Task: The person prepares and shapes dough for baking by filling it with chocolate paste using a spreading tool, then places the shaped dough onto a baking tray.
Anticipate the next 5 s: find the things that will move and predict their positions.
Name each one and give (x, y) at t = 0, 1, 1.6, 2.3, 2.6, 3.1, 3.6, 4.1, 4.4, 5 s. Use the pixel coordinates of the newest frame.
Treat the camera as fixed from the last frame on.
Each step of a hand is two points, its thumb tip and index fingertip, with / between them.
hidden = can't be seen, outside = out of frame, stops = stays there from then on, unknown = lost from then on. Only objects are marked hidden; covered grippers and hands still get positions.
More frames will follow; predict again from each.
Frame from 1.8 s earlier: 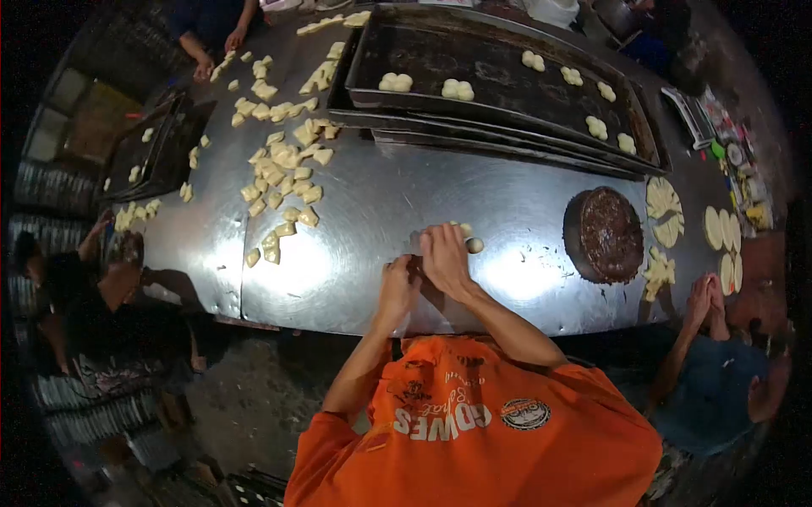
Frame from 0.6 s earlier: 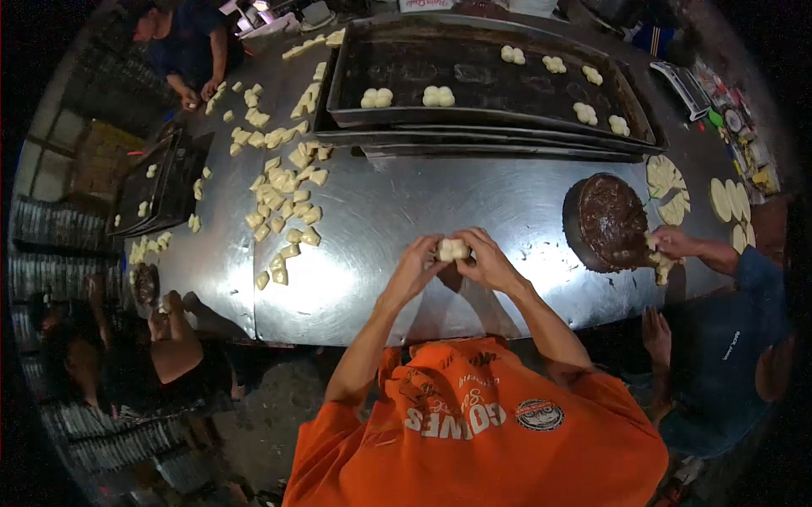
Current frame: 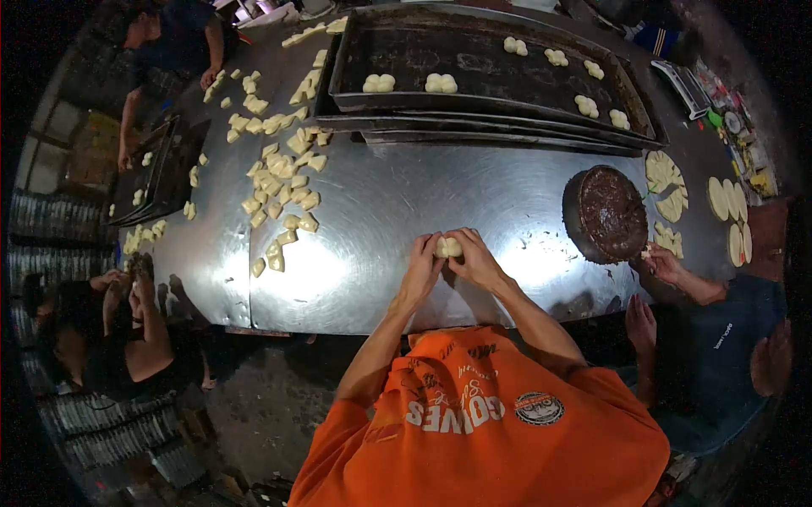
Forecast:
cluster of four dough balls: (448, 247) (484, 174) (517, 88) (524, 91) stops
small dough piece: (287, 237) (287, 237) (287, 237) (287, 237) (291, 239) (435, 230) (534, 252) (600, 220) (597, 241) (523, 245)
left hand: (443, 259)/(441, 232) (368, 274)/(349, 253) (343, 300)/(336, 288) (280, 240)/(271, 245) (295, 236)/(288, 237) (433, 238)/(432, 219) (502, 261)/(504, 251) (482, 248)/(484, 238) (465, 248)/(468, 239) (509, 242)/(512, 221)
right hand: (451, 260)/(447, 236) (476, 181)/(479, 166) (507, 97)/(511, 77) (493, 237)/(486, 229) (470, 234)/(463, 226) (445, 231)/(434, 223) (543, 255)/(533, 241) (604, 231)/(602, 219) (603, 245)/(599, 236) (538, 243)/(529, 231)

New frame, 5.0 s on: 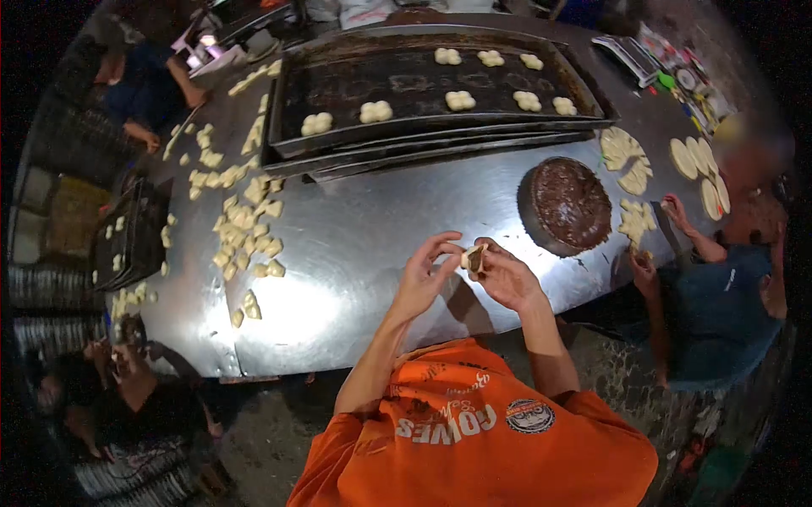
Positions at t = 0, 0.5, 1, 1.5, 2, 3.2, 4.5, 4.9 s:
small dough piece: (473, 259) (415, 259) (387, 266) (394, 276) hidden (419, 268) (406, 244) (406, 244)
small dough piece: (275, 269) (275, 269) (275, 269) (275, 269) (275, 269) (326, 295) (568, 232) (568, 236)
left hand: (459, 258)/(460, 236) (401, 271)/(401, 242) (392, 277)/(382, 258) (369, 293)/(353, 279) (283, 284)/(275, 282) (328, 301)/(323, 289) (440, 263)/(440, 254) (439, 265)/(440, 254)
right hand: (490, 253)/(479, 243) (421, 265)/(414, 254) (396, 271)/(389, 259) (389, 265)/(388, 258) (386, 296)/(382, 290) (417, 281)/(411, 262) (573, 236)/(569, 230) (571, 239)/(565, 235)

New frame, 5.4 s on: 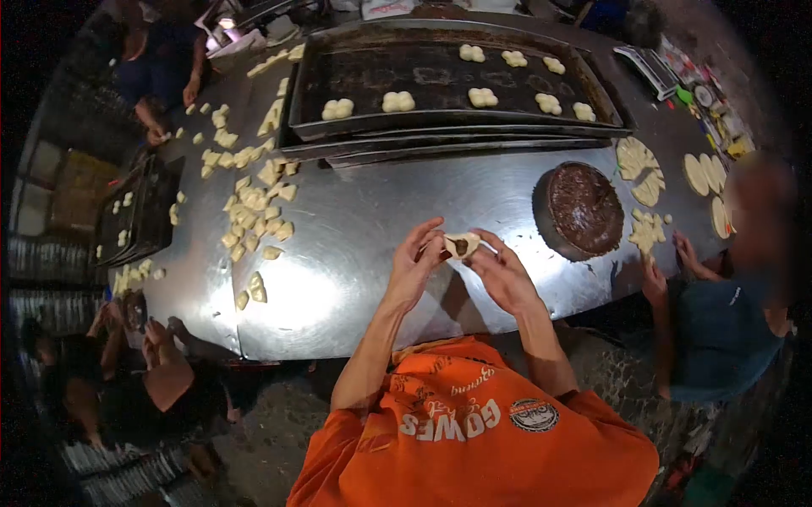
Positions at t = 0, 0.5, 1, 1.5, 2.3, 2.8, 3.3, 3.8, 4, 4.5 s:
small dough piece: (461, 245) (412, 245) (387, 277) (392, 283) (401, 291) (428, 228) (438, 235) stops
small dough piece: (259, 294) (259, 294) (259, 294) (259, 294) (324, 277) (376, 258) (473, 263) (573, 231) (572, 237) (492, 261)
left hand: (437, 238)/(440, 220) (401, 263)/(396, 236) (379, 299)/(362, 284) (283, 304)/(275, 300) (323, 279)/(319, 272) (370, 266)/(362, 247) (469, 269)/(461, 259) (460, 262)/(459, 250) (450, 261)/(451, 250) (484, 256)/(486, 235)
right hand: (481, 250)/(472, 232) (418, 249)/(413, 237) (396, 275)/(393, 272) (369, 282)/(368, 278) (390, 296)/(388, 280) (407, 242)/(406, 227) (483, 264)/(473, 254) (576, 234)/(574, 228) (574, 237)/(570, 232) (507, 257)/(496, 247)

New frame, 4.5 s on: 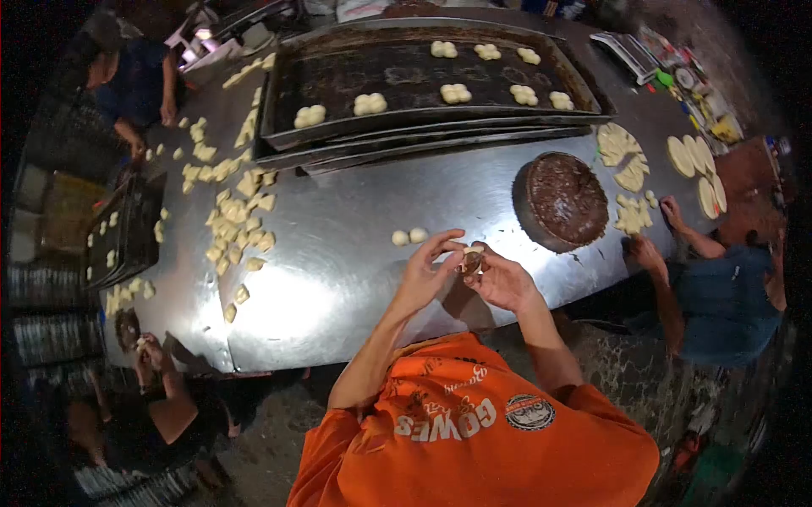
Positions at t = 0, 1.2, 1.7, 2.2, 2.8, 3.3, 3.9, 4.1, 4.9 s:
small dough piece: (472, 259) (376, 264) (362, 275) hidden hidden (406, 284) (423, 258) (429, 248) (429, 248)
small dough piece: (241, 294) (241, 294) (241, 294) (241, 294) (241, 293) (297, 294) (400, 264) (433, 269) (547, 214)
left hand: (462, 255)/(463, 233) (372, 266)/(381, 252) (340, 286)/(315, 268) (293, 321)/(289, 312) (243, 284)/(236, 290) (295, 299)/(287, 293) (394, 266)/(389, 255) (423, 272)/(422, 264) (429, 270)/(428, 257)
right hand: (486, 254)/(475, 245) (386, 269)/(381, 256) (378, 288)/(368, 277) (372, 311)/(368, 305) (374, 299)/(366, 291) (405, 291)/(403, 274) (414, 261)/(401, 251) (445, 266)/(434, 259) (548, 213)/(547, 210)

